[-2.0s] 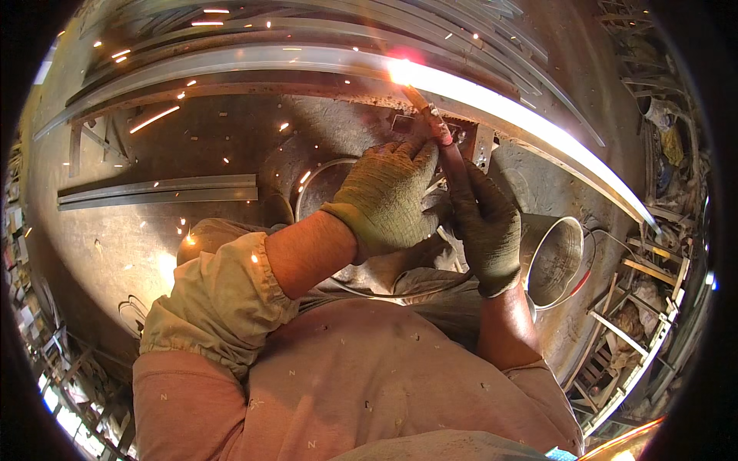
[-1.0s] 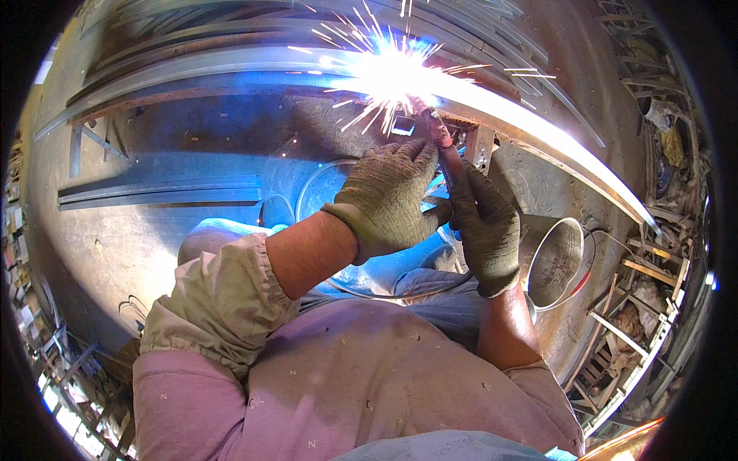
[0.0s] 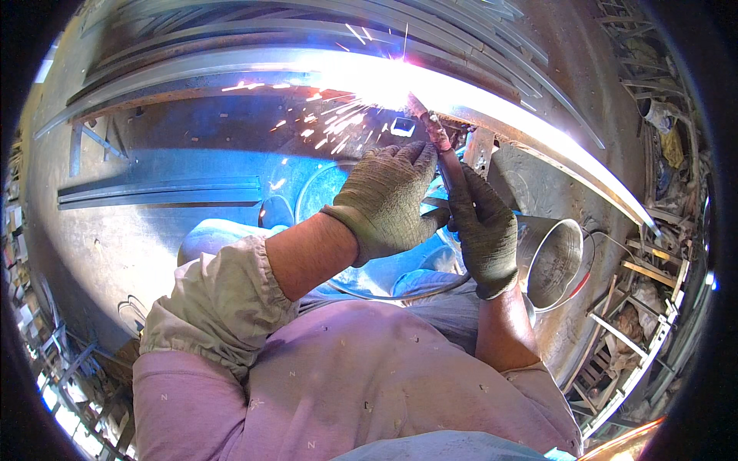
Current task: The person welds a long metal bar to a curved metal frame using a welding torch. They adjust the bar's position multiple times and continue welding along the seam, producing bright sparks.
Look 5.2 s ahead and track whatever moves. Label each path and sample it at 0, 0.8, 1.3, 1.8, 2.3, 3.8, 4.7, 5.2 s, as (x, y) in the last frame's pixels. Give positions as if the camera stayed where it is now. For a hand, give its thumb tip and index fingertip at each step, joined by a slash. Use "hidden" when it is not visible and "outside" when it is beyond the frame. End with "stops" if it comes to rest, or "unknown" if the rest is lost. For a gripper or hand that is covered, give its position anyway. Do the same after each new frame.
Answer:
red-handled welding torch: (442, 142) (487, 139) (493, 143) (489, 143) (482, 141) (460, 142) stops
left hand: (444, 215)/(435, 154) (404, 165)/(411, 107) (278, 65)/(284, 38) (277, 79)/(282, 53) (277, 97)/(281, 67) (286, 63)/(286, 44) (293, 65)/(286, 43) (287, 63)/(265, 41)
right hand: (453, 189)/(453, 170) (484, 180)/(487, 158) (492, 179)/(494, 159) (490, 178)/(492, 159) (484, 176)/(484, 159) (468, 175)/(468, 160) stops

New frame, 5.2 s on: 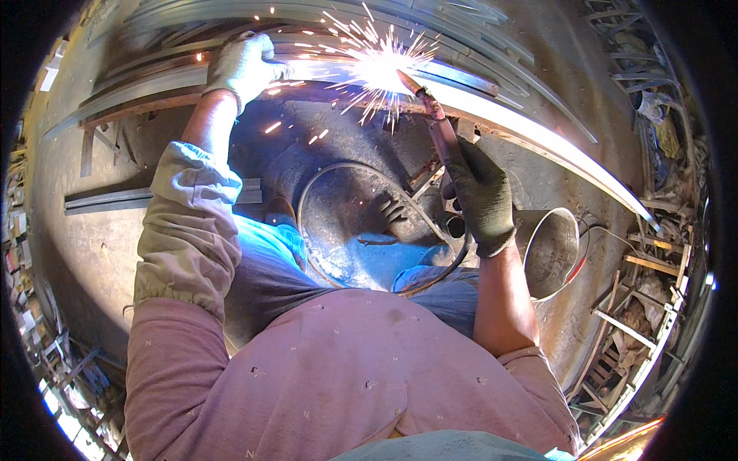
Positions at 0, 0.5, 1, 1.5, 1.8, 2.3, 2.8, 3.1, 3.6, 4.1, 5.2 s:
red-handled welding torch: (442, 131) (484, 151) (536, 227) (478, 213) (420, 201) stops
long welded steel bar: (389, 75) (391, 73) (386, 72) (386, 72) (386, 72) (383, 76) (382, 85) (392, 71) (393, 117) (418, 241) hidden
left hand: (287, 71)/(267, 52) (265, 70)/(257, 62) (262, 90)/(248, 69) (253, 89)/(250, 80) (219, 83)/(224, 85) (209, 57)/(222, 71) (230, 56)/(238, 67) (209, 44)/(222, 43) (182, 43)/(209, 41) (251, 15)/(268, 19) (506, 142)/(526, 125)
right hand: (448, 154)/(444, 146) (481, 160)/(478, 145) (525, 214)/(523, 207) (476, 198)/(480, 195) (530, 159)/(520, 159) (552, 119)/(529, 116) (554, 125)/(545, 130) (581, 139)/(572, 134) (634, 238)/(638, 219) (639, 327)/(644, 307) (599, 268)/(560, 204)

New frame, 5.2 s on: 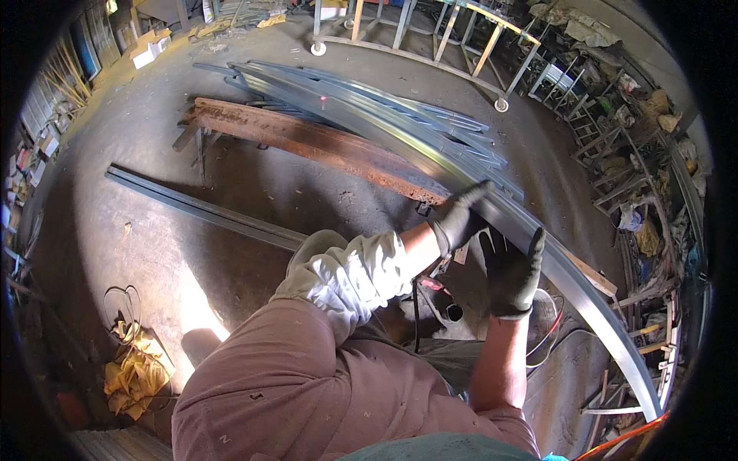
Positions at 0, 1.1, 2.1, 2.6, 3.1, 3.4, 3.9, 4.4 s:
long welded steel bar: (324, 104) (438, 119) (410, 88) (464, 140) hidden hidden hidden hidden
left hand: (485, 180)/(497, 186) (400, 314)/(415, 288) (400, 295)/(412, 271) (381, 227)/(389, 160) outside (192, 458)/outside (127, 412)/(116, 386) (108, 392)/(112, 358)
right hand: (547, 236)/(517, 216) (537, 180)/(522, 179) (548, 198)/(532, 188) (493, 276)/(483, 269) (488, 277)/(481, 274) (491, 279)/(484, 278) stops

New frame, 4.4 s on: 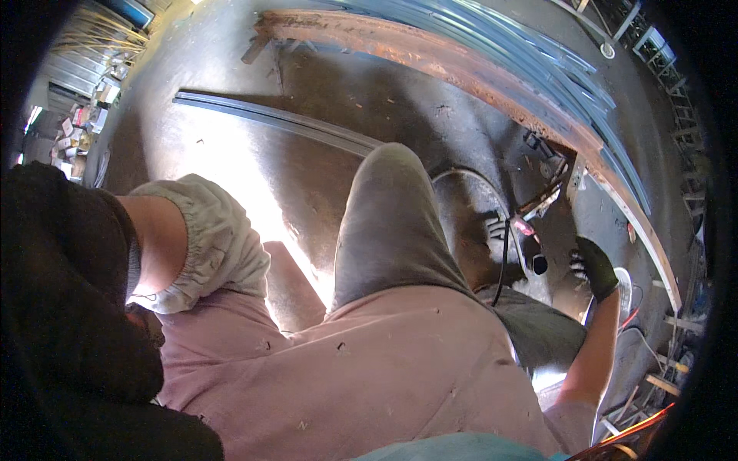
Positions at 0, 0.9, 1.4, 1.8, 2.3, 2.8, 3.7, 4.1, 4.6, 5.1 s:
galvanized square steel tube: (277, 123) (277, 123) (282, 112) (260, 98) (208, 139) (353, 107) (359, 100) (435, 97) (470, 93) (447, 68)
left hand: (97, 380)/(64, 376) (393, 168)/(366, 151) (396, 173)/(369, 155) (355, 142)/(338, 125) (455, 166)/(420, 103) (319, 121)/(312, 115) (341, 66)/(376, 68) (410, 53)/(432, 63) (387, 35)/(409, 47) (419, 50)/(420, 67)
right hand: (582, 244)/(574, 239) (577, 266)/(570, 269) (570, 263)/(564, 262) (558, 236)/(553, 221) (468, 144)/(461, 99) (675, 186)/(667, 159) (669, 316)/(671, 307) (648, 364)/(660, 346) (648, 328)/(653, 311) (558, 203)/(577, 183)

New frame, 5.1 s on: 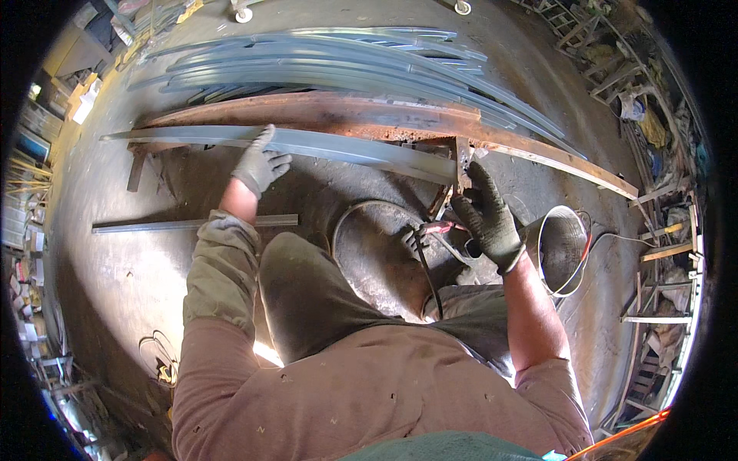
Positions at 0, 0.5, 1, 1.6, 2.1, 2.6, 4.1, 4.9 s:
galvanized square steel tube: (288, 141) (253, 111) (250, 103) stops
galvanized square steel tube: (190, 225) (190, 225) (190, 225) (207, 226) (196, 232) (187, 220) (83, 76) (394, 181)
left hand: (268, 122)/(279, 134) (241, 104)/(240, 119) (229, 149)/(238, 149) (284, 214)/(289, 220) (260, 225)/(269, 224) (296, 217)/(283, 193) unknown
right hand: (456, 204)/(469, 172) (447, 251)/(441, 229) (439, 259)/(432, 247) (435, 273)/(430, 256) (428, 251)/(423, 232) (300, 221)/(292, 168) (494, 221)/(489, 184) (607, 176)/(578, 151)

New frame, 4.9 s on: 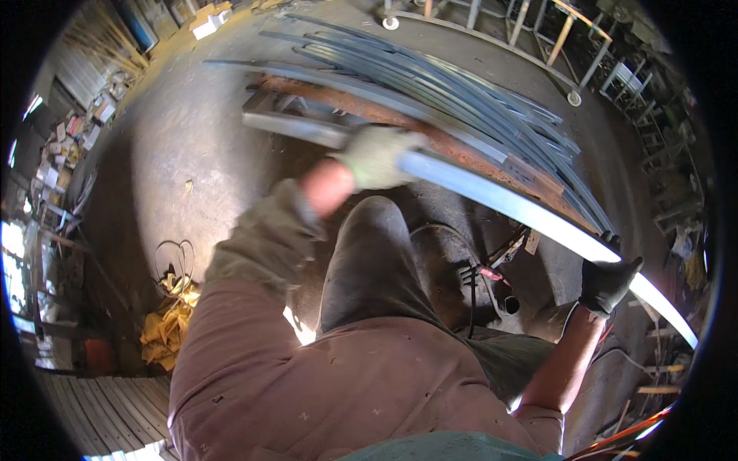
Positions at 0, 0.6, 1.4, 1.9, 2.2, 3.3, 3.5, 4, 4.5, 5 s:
galvanized square steel tube: (375, 93) (375, 93) (375, 93) (375, 93) (375, 93) (405, 120) (411, 124) (412, 129) (412, 124) (396, 125)
galvanized square steel tube: (496, 196) (576, 263) (586, 260) (570, 241) (560, 222) (572, 190) (574, 194) (595, 214) (598, 213) (582, 184)
left hand: (411, 176)/(416, 144) (269, 160)/(271, 149) (273, 143)/(280, 124) (331, 151)/(337, 135) (392, 168)/(399, 147) (500, 185)/(514, 171) (503, 193)/(515, 179) (503, 199)/(522, 183) (510, 179)/(533, 171) (501, 168)/(521, 153)
right hand: (639, 257)/(623, 233) (636, 281)/(623, 256) (623, 274)/(608, 251) (601, 235)/(594, 245) (532, 222)/(561, 200) (574, 220)/(578, 212) (564, 233)/(577, 215) (560, 236)/(578, 223) (566, 234)/(577, 222) (535, 206)/(551, 178)

